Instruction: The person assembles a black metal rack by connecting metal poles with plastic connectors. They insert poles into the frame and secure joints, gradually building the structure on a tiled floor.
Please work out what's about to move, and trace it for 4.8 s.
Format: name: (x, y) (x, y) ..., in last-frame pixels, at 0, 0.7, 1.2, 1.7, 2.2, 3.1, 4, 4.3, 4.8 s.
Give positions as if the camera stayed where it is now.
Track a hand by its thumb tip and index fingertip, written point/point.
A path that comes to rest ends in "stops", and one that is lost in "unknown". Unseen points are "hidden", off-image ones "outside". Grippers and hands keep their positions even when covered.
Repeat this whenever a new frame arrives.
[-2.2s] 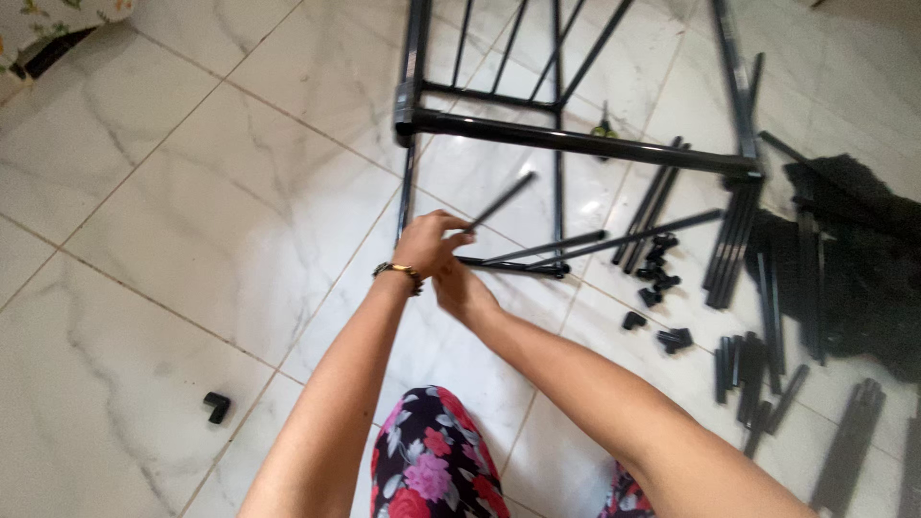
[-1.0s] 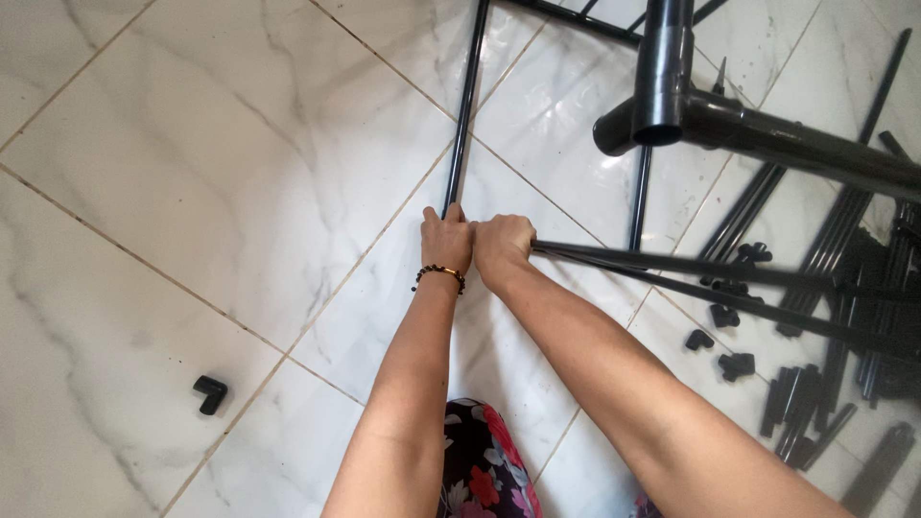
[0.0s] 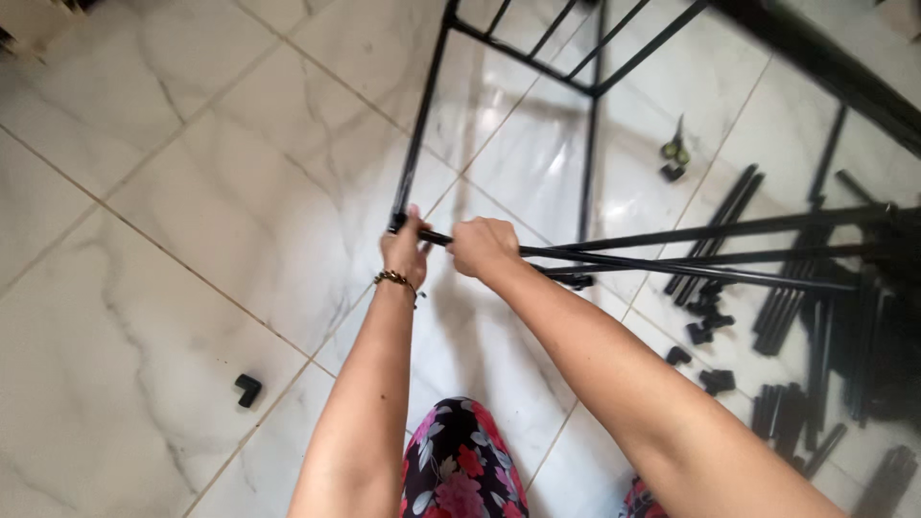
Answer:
black metal rack frame: (576, 79) (623, 25) (660, 42) (716, 52) (735, 64) (730, 64) (768, 84) (762, 82) (803, 72)
black metal pole: (648, 239) (366, 170) (493, 114) (645, 119) (639, 134) (634, 130) (712, 172) (691, 164) (611, 219)
left hand: (414, 208)/(415, 218) (448, 40)/(444, 7) (666, 88)/(722, 37) (777, 226)/(808, 212) (739, 243)/(782, 214) (742, 226)/(746, 189) (841, 261)/(853, 232) (829, 245)/(809, 225) (740, 104)/(723, 107)
right hand: (450, 251)/(464, 251) (470, 165)/(451, 119) (578, 181)/(561, 176) (610, 246)/(599, 239) (598, 268)/(595, 245) (630, 284)/(627, 266) (675, 306)/(672, 294) (882, 239)/(790, 206) (856, 193)/(836, 136)

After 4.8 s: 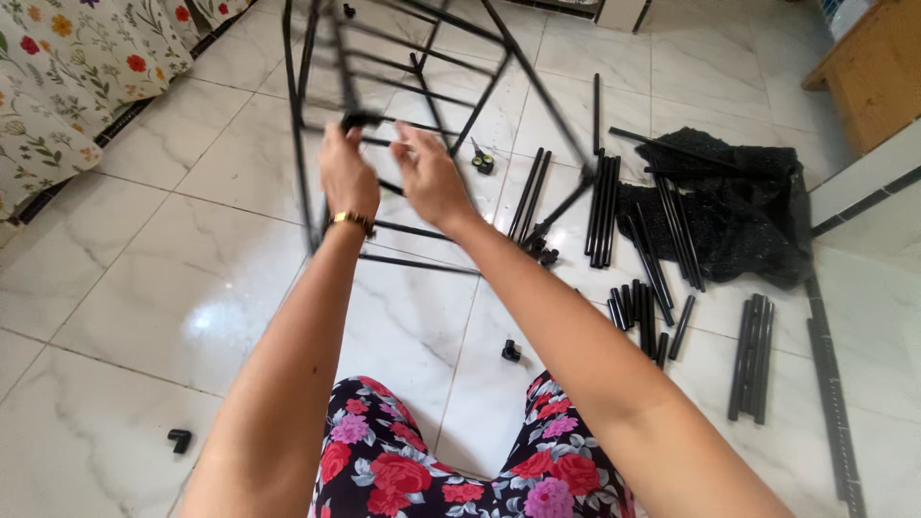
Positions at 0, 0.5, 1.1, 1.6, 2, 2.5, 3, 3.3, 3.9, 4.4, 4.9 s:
black metal rack frame: (410, 101) (361, 97) (353, 110) (360, 130) (347, 121) (327, 113) (320, 91) (310, 98) (281, 104) (342, 147) (342, 147)
black metal pole: (335, 214) (341, 256) (350, 268) (388, 276) (351, 286) (321, 302) (351, 281) (388, 270) (417, 266) (440, 274) (440, 274)
left hand: (351, 128)/(348, 132) (301, 182)/(305, 177) (319, 198)/(322, 193) (341, 214)/(341, 220) (310, 205)/(315, 219) (278, 213)/(285, 228) (290, 247)/(272, 254) (302, 230)/(292, 231) (358, 232)/(361, 235) (513, 273)/(513, 277) (586, 312)/(584, 317)
right hand: (392, 145)/(398, 124) (379, 213)/(383, 190) (332, 177)/(350, 162) (354, 237)/(359, 227) (441, 176)/(435, 174) (504, 141)/(520, 139) (453, 73)/(469, 37) (346, 120)/(343, 80) (351, 207)/(327, 169) (571, 257)/(563, 244) (691, 355)/(686, 351)

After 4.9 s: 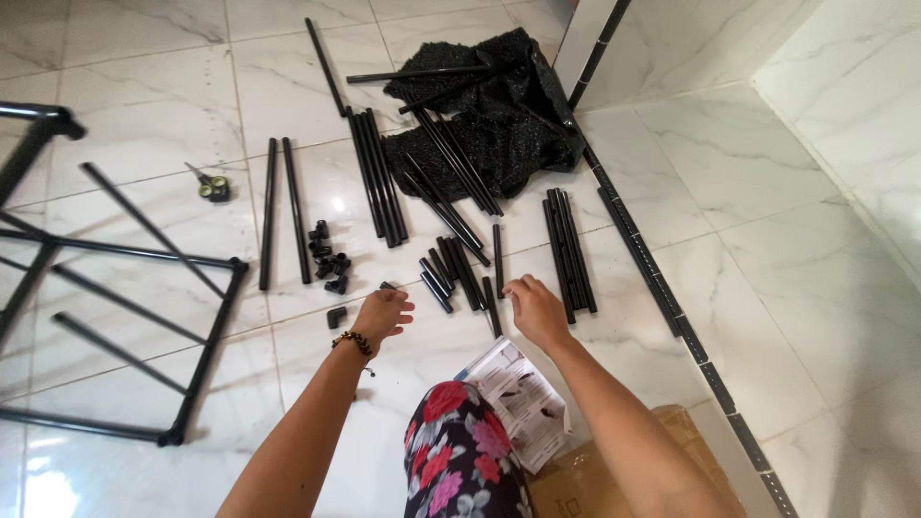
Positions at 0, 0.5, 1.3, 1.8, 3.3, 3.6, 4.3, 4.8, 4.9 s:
black metal pole: (387, 174) (387, 174) (410, 166) (295, 201) (122, 401) (211, 345) (217, 350) (189, 354) (187, 355)
left hand: (403, 296)/(407, 298) (363, 267)/(371, 268) (351, 256)/(360, 257) (303, 215)/(308, 201) (93, 446)/(83, 420) (81, 455)/(85, 436) (183, 455)/(172, 437) (161, 447)/(165, 417) (138, 436)/(142, 405)
right hand: (511, 295)/(506, 292) (442, 251)/(437, 247) (428, 236)/(440, 232) (344, 299)/(354, 309) (142, 437)/(116, 422) (171, 404)/(177, 396) (182, 404)/(190, 399) (172, 418)/(182, 417) (173, 418)/(184, 418)

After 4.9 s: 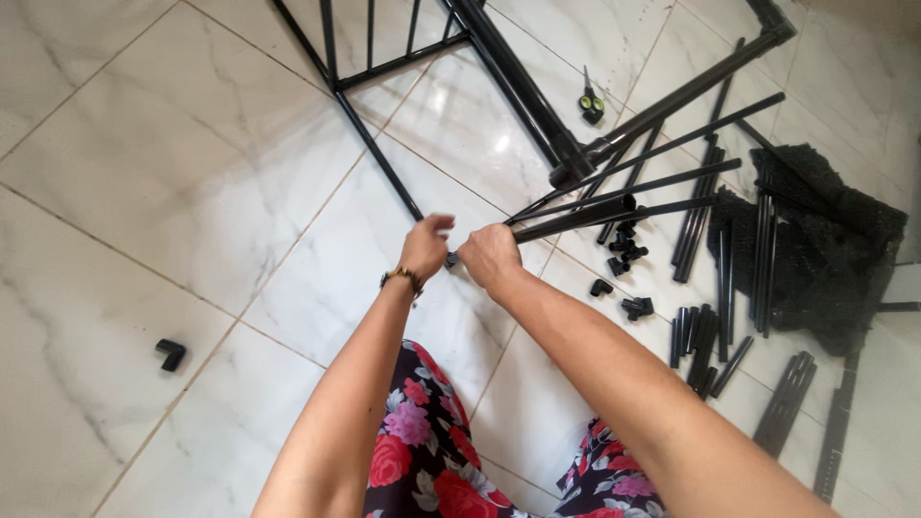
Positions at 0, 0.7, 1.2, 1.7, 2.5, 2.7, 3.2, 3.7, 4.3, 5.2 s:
black metal rack frame: (468, 79) (468, 79) (468, 79) (468, 79) outside outside outside outside outside (382, 97)
black metal pole: (530, 209) hidden hidden hidden (532, 222) (530, 218) (571, 189) (580, 182) (500, 196) (425, 226)
black metal pole: (540, 230) (539, 225) (532, 225) (495, 234) (492, 170) (487, 161) (475, 163) (476, 159) (390, 144) (232, 250)
left hand: (436, 239)/(450, 220) (529, 229)/(553, 216) (521, 232)/(546, 219) (516, 246)/(525, 224) (564, 116)/(589, 84) (564, 105)/(581, 77) (567, 97)/(589, 66) (570, 96)/(606, 63) (480, 39)/outside (564, 233)/(563, 218)
right hand: (479, 256)/(480, 261) (470, 254)/(475, 252) (473, 246)/(477, 246) (446, 254)/(445, 236) (562, 123)/(578, 108) (561, 120)/(568, 108) (546, 97)/(541, 96) (539, 97)/(536, 86) (574, 203)/(572, 191) (643, 246)/(638, 247)

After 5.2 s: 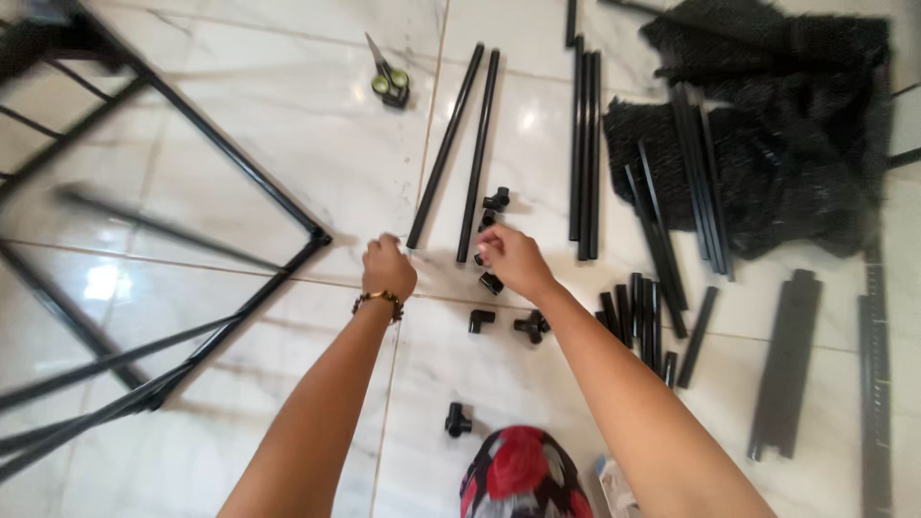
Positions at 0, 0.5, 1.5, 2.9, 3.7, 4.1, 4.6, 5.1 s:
black metal rack frame: (115, 187) (115, 187) (115, 187) (127, 281) (106, 279) outside outside outside
black metal pole: (237, 317) (237, 317) (237, 317) (229, 382) (234, 376) (188, 400) outside (170, 492)
black metal pole: (58, 429) (58, 429) (58, 429) outside (18, 515) outside outside outside
black metal pole: (446, 144) (474, 145) (459, 231) (393, 243) (351, 242) (284, 253) (265, 366) (260, 328)
left hand: (404, 258)/(397, 241) (401, 266)/(399, 239) (323, 322)/(303, 280) (345, 337)/(329, 297) (371, 341)/(353, 307) (352, 346)/(344, 338) (238, 311)/(230, 280) (140, 257)/(124, 250)
right hand: (481, 246)/(480, 245) (433, 228)/(443, 195) (377, 249)/(343, 239) (335, 301)/(339, 300) (317, 285)/(316, 274) (307, 325)/(305, 324) (218, 288)/(172, 194) (182, 234)/(196, 201)

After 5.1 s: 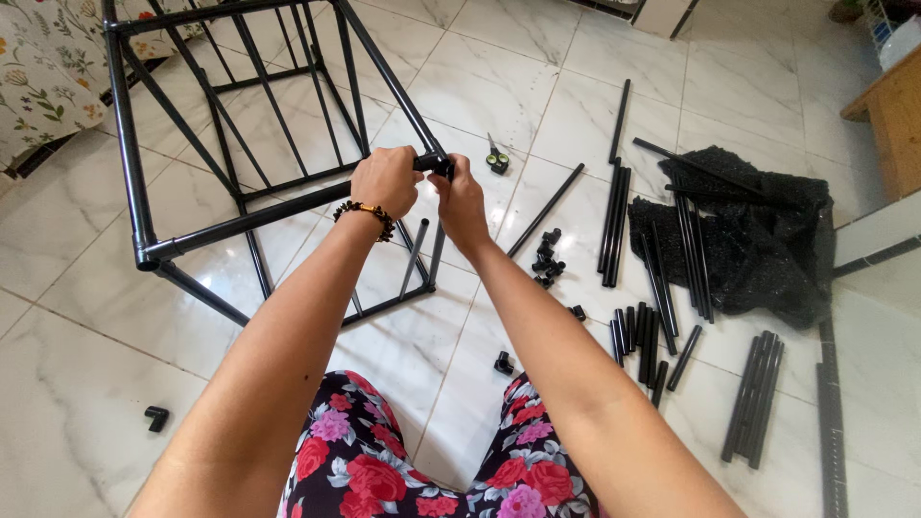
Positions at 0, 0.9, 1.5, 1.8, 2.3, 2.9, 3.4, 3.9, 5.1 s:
black metal rack frame: (273, 144) (273, 152) (274, 160) (276, 159) (275, 157) (273, 166) (271, 170) (261, 172) (282, 164)
black metal pole: (371, 311) (363, 316) (363, 319) (364, 319) (365, 320) (365, 321) (364, 320) (356, 324) (341, 327)
black metal pole: (209, 298) (208, 299) (208, 302) (210, 303) (209, 304) (208, 308) (207, 311) (194, 315) (192, 291)
black metal pole: (439, 237) (436, 234) (434, 235) (434, 236) (435, 235) (433, 238) (432, 237) (423, 240) (425, 267)
left hand: (418, 175)/(410, 173) (415, 177)/(413, 170) (414, 180)/(412, 177) (414, 177)/(410, 179) (415, 179)/(413, 176) (412, 180)/(409, 176) (413, 179)/(408, 174) (419, 150)/(409, 156) (370, 176)/(378, 169)
right hand: (434, 172)/(444, 160) (447, 181)/(430, 174) (443, 180)/(425, 179) (441, 180)/(421, 176) (442, 177)/(426, 175) (445, 183)/(413, 145) (448, 183)/(418, 154) (441, 195)/(430, 133) (386, 195)/(372, 193)

